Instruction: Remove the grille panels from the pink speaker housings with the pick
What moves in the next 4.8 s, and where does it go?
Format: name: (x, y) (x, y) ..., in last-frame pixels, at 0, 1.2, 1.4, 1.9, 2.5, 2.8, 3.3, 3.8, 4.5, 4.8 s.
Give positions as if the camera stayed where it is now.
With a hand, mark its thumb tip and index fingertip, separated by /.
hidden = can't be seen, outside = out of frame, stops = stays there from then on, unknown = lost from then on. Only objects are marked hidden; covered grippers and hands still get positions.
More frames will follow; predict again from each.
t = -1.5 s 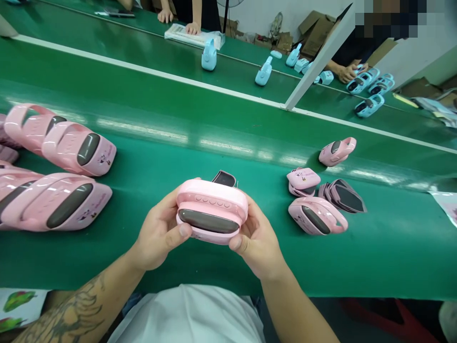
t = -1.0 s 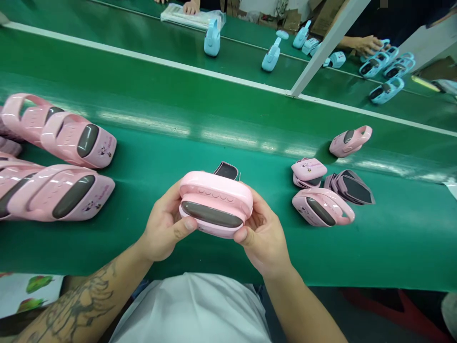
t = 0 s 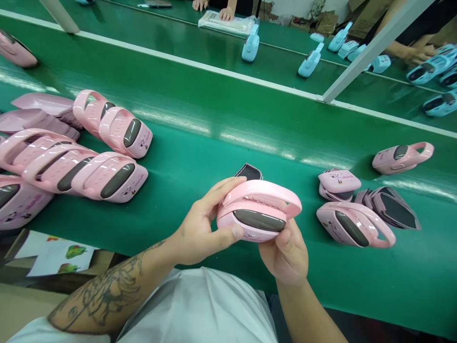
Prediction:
pink speaker housing with handle: (257, 211) (234, 237) (235, 240) (239, 238) (241, 233) (242, 234) (241, 235) (238, 235) (239, 237) (235, 239)
left hand: (249, 232)/(249, 181) (221, 256)/(237, 221) (222, 259)/(237, 222) (228, 257)/(243, 218) (230, 248)/(241, 204) (234, 239)/(247, 206) (230, 248)/(237, 211) (228, 218)/(239, 213) (225, 219)/(237, 212) (238, 234)/(238, 214)
right hand: (280, 225)/(261, 198) (231, 257)/(240, 233) (227, 258)/(241, 235) (235, 254)/(247, 238) (245, 253)/(255, 232) (246, 255)/(257, 234) (236, 251)/(255, 235) (227, 255)/(245, 235) (241, 259)/(245, 236) (235, 260)/(242, 240)

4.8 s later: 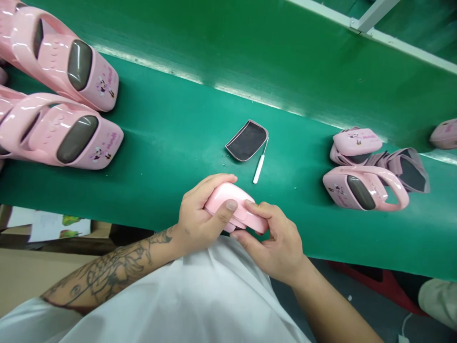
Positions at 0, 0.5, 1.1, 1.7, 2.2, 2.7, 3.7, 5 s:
pink speaker housing with handle: (234, 208) (232, 207) (233, 208) (216, 174) (233, 206) (223, 214) (221, 211) (235, 191)
left hand: (238, 202)/(237, 181) (230, 193)/(234, 181) (216, 185)/(234, 182) (182, 140)/(203, 147) (222, 232)/(227, 158) (221, 238)/(234, 185) (228, 235)/(234, 192) (231, 232)/(220, 165)
right hand: (234, 228)/(243, 208) (230, 226)/(240, 207) (227, 228)/(239, 206) (211, 226)/(253, 156) (228, 231)/(241, 182) (224, 236)/(232, 183) (223, 243)/(223, 185) (293, 169)/(255, 164)

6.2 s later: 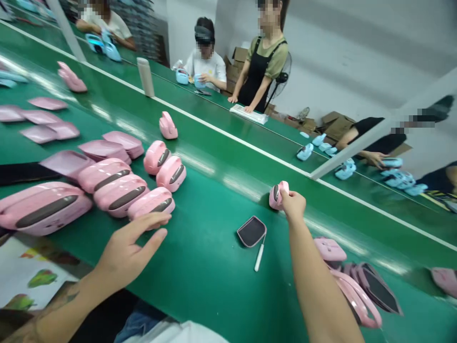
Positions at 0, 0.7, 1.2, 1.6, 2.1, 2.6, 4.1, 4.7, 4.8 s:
pink speaker housing with handle: (278, 195) (336, 226) stops
pink speaker housing with handle: (168, 126) (168, 126) (168, 126) (168, 126) (168, 126) (198, 134) (254, 225) (266, 224) (262, 225)
pink grille panel with black lining: (251, 232) (254, 231) (260, 234) (260, 234) (282, 233) (283, 228) (267, 232) (276, 235) (272, 238)
left hand: (169, 230)/(171, 218) (243, 239)/(246, 231) (245, 238)/(250, 227) (246, 223)/(245, 216) (221, 159)/(216, 147) (219, 123)/(209, 124) (266, 224)/(257, 211) (267, 255)/(267, 203) (264, 253)/(263, 203)
right hand: (283, 188)/(288, 189) (264, 225)/(267, 222) (273, 235)/(272, 234) (278, 237)/(274, 239) (303, 227)/(273, 218) (308, 226)/(278, 213) (267, 231)/(261, 214) (284, 225)/(260, 217) (285, 227)/(253, 219)

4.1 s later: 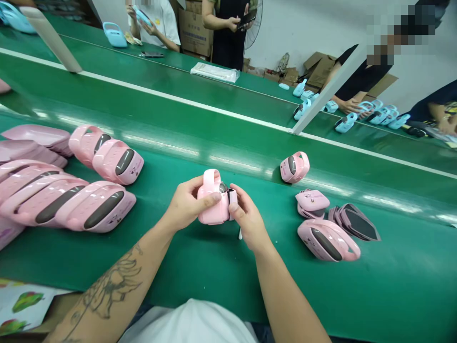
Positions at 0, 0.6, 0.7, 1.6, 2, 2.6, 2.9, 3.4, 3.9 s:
pink speaker housing with handle: (213, 200) (228, 196) (224, 198) (211, 237) (212, 240) (213, 239) (213, 239) (210, 244) (206, 241)
pink grille panel with black lining: (233, 203) (243, 204) (239, 208) (225, 246) (225, 250) (224, 247) (224, 248) (222, 255) (219, 250)
left hand: (224, 196)/(220, 183) (235, 227)/(227, 172) (233, 225)/(224, 173) (225, 248)/(221, 211) (227, 249)/(219, 214) (230, 242)/(223, 218) (230, 243)/(222, 217) (229, 261)/(215, 215) (225, 265)/(213, 216)
right hand: (228, 203)/(228, 185) (248, 192)/(227, 189) (249, 193)/(220, 193) (212, 272)/(228, 215) (213, 276)/(228, 217) (207, 284)/(228, 215) (207, 282)/(229, 215) (209, 287)/(228, 231) (206, 289)/(221, 244)

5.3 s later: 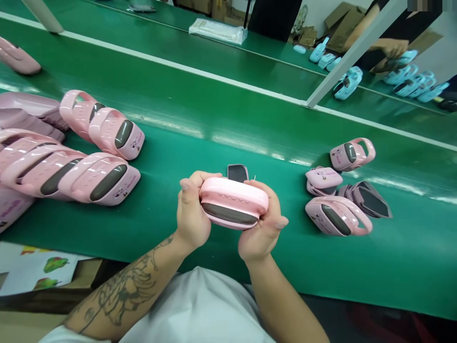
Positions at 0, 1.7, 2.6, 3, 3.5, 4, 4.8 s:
pink speaker housing with handle: (233, 203) (244, 216) (219, 233) (217, 236) (216, 243) (213, 245) (216, 251)
pink grille panel with black lining: (228, 225) (230, 236) (209, 246) (206, 250) (205, 257) (202, 261) (203, 270)
left hand: (181, 173)/(219, 184) (244, 254)/(232, 192) (216, 253)/(215, 208) (208, 254)/(214, 217) (213, 266)/(218, 220) (216, 264)/(212, 218) (219, 274)/(215, 227)

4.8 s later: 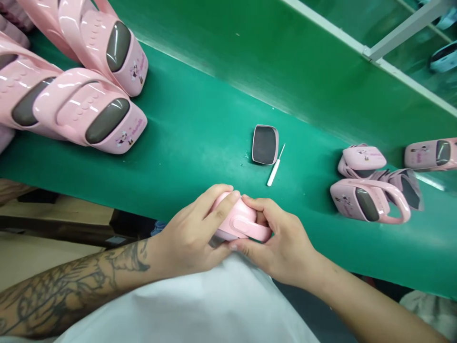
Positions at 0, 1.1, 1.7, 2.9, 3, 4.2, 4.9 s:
pink speaker housing with handle: (239, 219) (248, 219) (246, 216) (222, 159) (218, 157) (216, 166) (221, 179)
pink grille panel with black lining: (224, 235) (235, 231) (234, 227) (217, 176) (213, 175) (215, 186) (226, 198)
white-handled pick: (274, 171) (274, 171) (274, 171) (279, 161) (281, 164) (245, 179) hidden
left hand: (239, 240)/(246, 195) (249, 268)/(259, 197) (248, 235)/(252, 187) (205, 147)/(208, 140) (205, 146)/(206, 140) (212, 164)/(209, 149) (216, 161)/(209, 157)
right hand: (231, 243)/(239, 203) (243, 238)/(242, 200) (238, 227)/(246, 190) (289, 167)/(281, 162) (285, 166)/(276, 162) (254, 186)/(244, 172) (261, 183)/(252, 176)

